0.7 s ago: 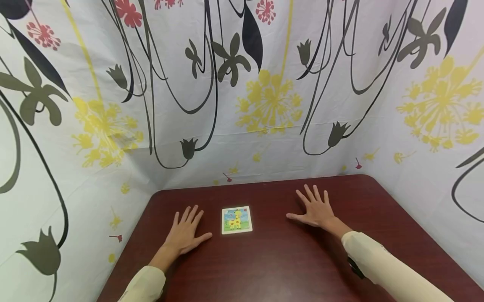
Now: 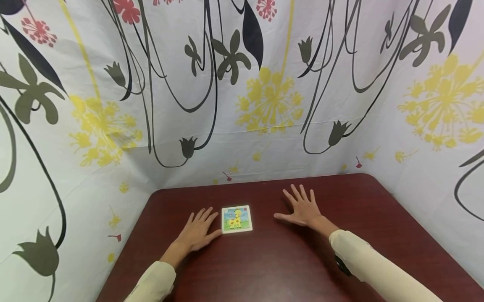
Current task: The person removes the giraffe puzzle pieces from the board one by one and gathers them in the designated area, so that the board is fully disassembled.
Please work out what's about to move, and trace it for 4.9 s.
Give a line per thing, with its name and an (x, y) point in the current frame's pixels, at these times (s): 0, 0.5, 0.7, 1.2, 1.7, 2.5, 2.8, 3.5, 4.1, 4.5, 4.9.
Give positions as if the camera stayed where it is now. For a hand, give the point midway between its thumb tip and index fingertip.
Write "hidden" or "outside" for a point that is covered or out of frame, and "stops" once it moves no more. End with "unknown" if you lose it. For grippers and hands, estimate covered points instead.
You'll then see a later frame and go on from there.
right hand: (285, 203) (279, 205) (275, 205) (264, 207) (253, 209) (241, 211) (238, 211) (234, 212) (234, 213) (234, 211) (233, 208)

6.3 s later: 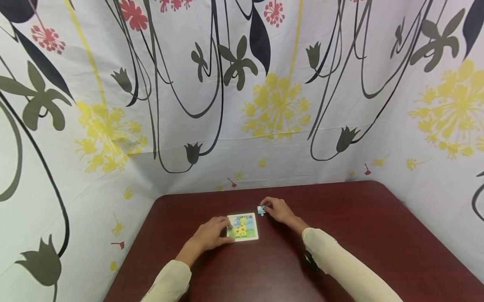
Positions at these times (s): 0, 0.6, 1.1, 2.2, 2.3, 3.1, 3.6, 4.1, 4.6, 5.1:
blue and yellow giraffe head puzzle piece: (243, 220) (243, 220) (243, 220) (243, 220) (243, 220) (241, 220) (241, 221) (242, 218) (253, 212) (268, 208)
right hand: (267, 207) (268, 208) (257, 211) (243, 219) (243, 219) (244, 219) (246, 218) (247, 214) (259, 208) (273, 205)

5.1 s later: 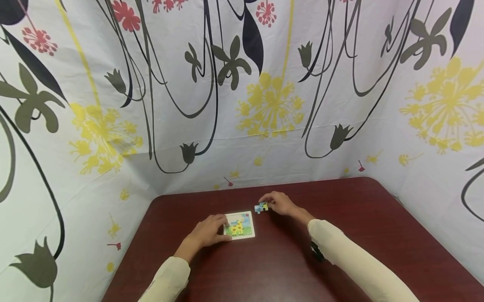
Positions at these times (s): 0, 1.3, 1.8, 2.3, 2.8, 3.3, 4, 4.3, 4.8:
blue corner puzzle piece with red mark: (247, 216) (247, 216) (247, 216) (247, 216) (247, 216) (246, 216) (244, 214) (249, 211) (262, 205)
right hand: (268, 203) (273, 204) (262, 210) (250, 217) (247, 219) (248, 219) (248, 212) (252, 207) (265, 202)

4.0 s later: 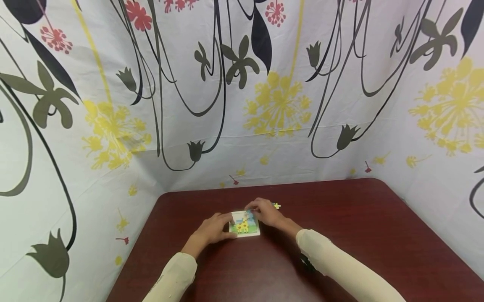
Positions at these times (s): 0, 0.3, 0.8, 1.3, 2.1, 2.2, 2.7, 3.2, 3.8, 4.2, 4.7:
blue corner puzzle piece with red mark: (250, 212) (255, 209) (268, 203) (278, 202) (284, 204) stops
right hand: (253, 211) (258, 206) (271, 201) (281, 198) (288, 200) (288, 200) (290, 201) (282, 203) (259, 213) (248, 216) (243, 221)

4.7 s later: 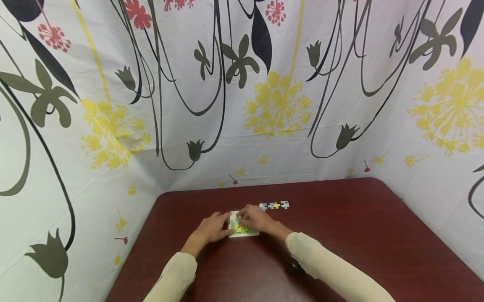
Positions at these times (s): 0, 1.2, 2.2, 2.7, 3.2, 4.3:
blue and green edge puzzle piece: (234, 223) (235, 222) (246, 215) (259, 213) (264, 214) (264, 216)
right hand: (242, 221) (242, 220) (253, 212) (267, 210) (271, 212) (265, 213)

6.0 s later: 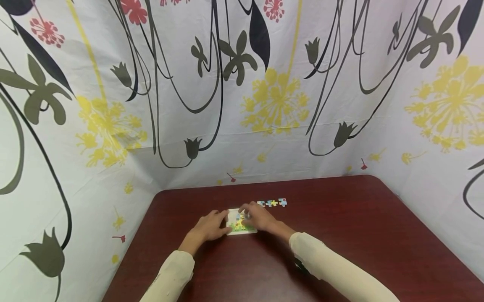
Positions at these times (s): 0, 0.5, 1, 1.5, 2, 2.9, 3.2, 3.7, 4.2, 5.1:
yellow giraffe body puzzle piece: (240, 220) (239, 219) (245, 217) (258, 211) (270, 208) (274, 213) stops
right hand: (245, 218) (244, 214) (249, 211) (261, 205) (275, 202) (279, 207) (280, 206) (275, 207) (264, 211) (251, 219)

